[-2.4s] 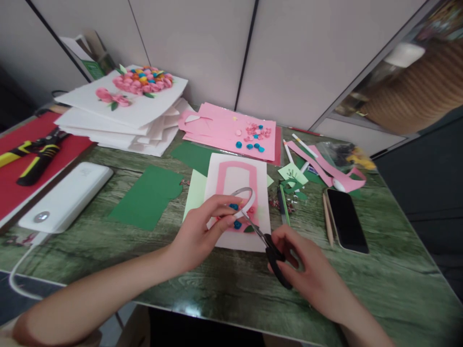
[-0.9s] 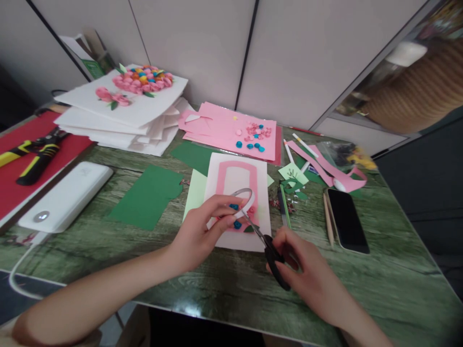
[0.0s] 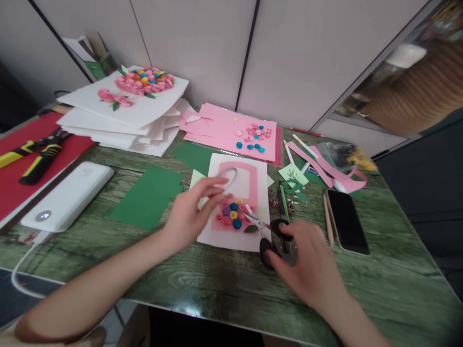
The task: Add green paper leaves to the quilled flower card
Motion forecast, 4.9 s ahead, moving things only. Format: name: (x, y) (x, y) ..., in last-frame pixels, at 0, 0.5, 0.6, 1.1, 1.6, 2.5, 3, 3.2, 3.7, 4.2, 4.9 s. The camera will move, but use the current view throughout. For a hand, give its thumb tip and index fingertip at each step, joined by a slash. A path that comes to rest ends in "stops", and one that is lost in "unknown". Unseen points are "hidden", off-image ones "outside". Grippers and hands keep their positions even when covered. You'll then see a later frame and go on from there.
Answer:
black-handled scissors: (266, 233) (267, 234) (268, 238) (267, 239) (266, 238) (262, 242) (300, 205) stops
thin white tape roll: (226, 179) (176, 167) stops
green paper leaf: (251, 229) (251, 229) (251, 229) (251, 229) (251, 229) (251, 229) (251, 229) (251, 229) (250, 228) (251, 246) (255, 259)
small piece of white double-sided tape: (248, 209) (243, 217) (242, 222) (243, 224) (244, 224) (244, 222) (242, 201) (243, 201) (240, 206) hidden hidden
left hand: (220, 195)/(224, 182) (212, 186)/(216, 184) (229, 206)/(233, 206) (237, 224)/(244, 223) (237, 221)/(242, 221) (241, 226)/(248, 219) (236, 218)/(242, 199) (233, 217)/(241, 199) (236, 227)/(243, 204) (241, 241)/(252, 214) (249, 261)/(262, 239)
right hand: (271, 245)/(279, 235) (274, 244)/(279, 228) (275, 249)/(278, 232) (274, 251)/(277, 235) (274, 250)/(277, 234) (269, 252)/(272, 236) (295, 218)/(307, 209) (301, 213)/(312, 209) (260, 234)/(257, 232) (259, 245)/(261, 250) (257, 262)/(264, 268)

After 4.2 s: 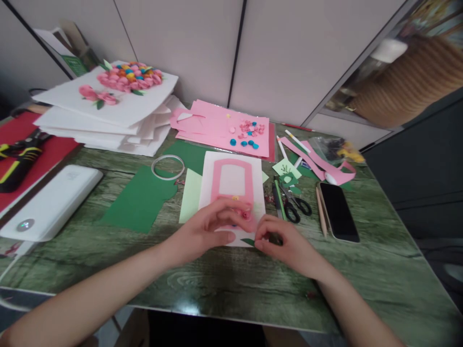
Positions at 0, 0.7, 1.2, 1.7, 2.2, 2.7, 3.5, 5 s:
green paper leaf: (249, 242) (254, 255) (258, 244) (254, 240) (256, 239) (255, 236) (250, 226) (245, 236)
left hand: (239, 238)/(248, 210) (247, 258)/(259, 235) (241, 234)/(251, 218) (240, 231)/(250, 216) (241, 231)/(251, 217) (240, 228)/(247, 216) (238, 223)/(244, 212) (241, 231)/(247, 217)
right hand: (256, 241)/(258, 246) (255, 258)/(262, 263) (258, 244)/(261, 247) (260, 242)/(260, 244) (262, 234)/(263, 237) (306, 181)/(302, 182) (294, 154)/(296, 151) (256, 233)/(251, 234)

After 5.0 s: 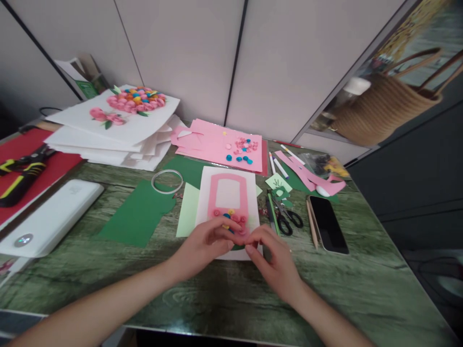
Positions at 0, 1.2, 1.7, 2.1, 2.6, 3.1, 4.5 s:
left hand: (236, 243)/(241, 230) (234, 241)/(238, 229) (234, 244)/(239, 230) (235, 240)/(236, 229) (236, 241)/(238, 232) (237, 245)/(238, 231) (234, 239)/(229, 223)
right hand: (250, 246)/(245, 247) (250, 244)/(249, 248) (250, 246)/(250, 251) (251, 245)/(254, 252) (250, 243)/(254, 252) (250, 247)/(252, 253) (248, 250)/(250, 255)

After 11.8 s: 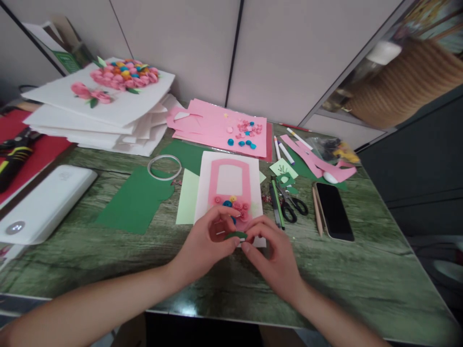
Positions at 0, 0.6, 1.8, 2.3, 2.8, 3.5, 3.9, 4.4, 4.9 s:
green paper leaf: (237, 235) (239, 236) (237, 237) (236, 237) (243, 235) (247, 237) (247, 248) (247, 250) (247, 239)
left hand: (241, 240)/(238, 218) (243, 242)/(239, 219) (242, 243)/(239, 219) (241, 244)/(240, 219) (241, 242)/(238, 217) (239, 241)/(238, 218) (238, 251)/(245, 229) (237, 252)/(249, 233) (239, 245)/(241, 219)
right hand: (246, 242)/(246, 247) (247, 240)/(249, 248) (250, 239)/(251, 248) (247, 239)/(250, 248) (248, 237)/(250, 244) (251, 237)/(253, 242) (257, 233)/(256, 232) (257, 234)/(255, 235) (259, 233)/(260, 237)

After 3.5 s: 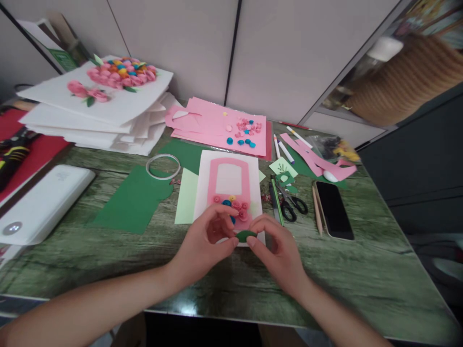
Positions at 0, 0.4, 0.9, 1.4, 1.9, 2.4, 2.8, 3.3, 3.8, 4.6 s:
green paper leaf: (246, 236) (246, 248) (246, 250) (245, 238) (243, 229) (244, 231) (244, 233) (244, 234) stops
left hand: (237, 241)/(237, 218) (236, 250)/(244, 229) (235, 252)/(248, 232) (238, 245)/(240, 219) (238, 236)/(232, 216) (238, 239)/(235, 217) (238, 243)/(235, 220) (242, 246)/(236, 221) (240, 241)/(235, 218) (243, 241)/(237, 218)
right hand: (249, 236)/(252, 242) (256, 233)/(255, 232) (256, 234)/(254, 235) (258, 233)/(259, 236) (251, 235)/(250, 239) (250, 236)/(250, 240) (251, 237)/(251, 242) (250, 239)/(250, 244) (253, 237)/(253, 239) (248, 235)/(250, 242)

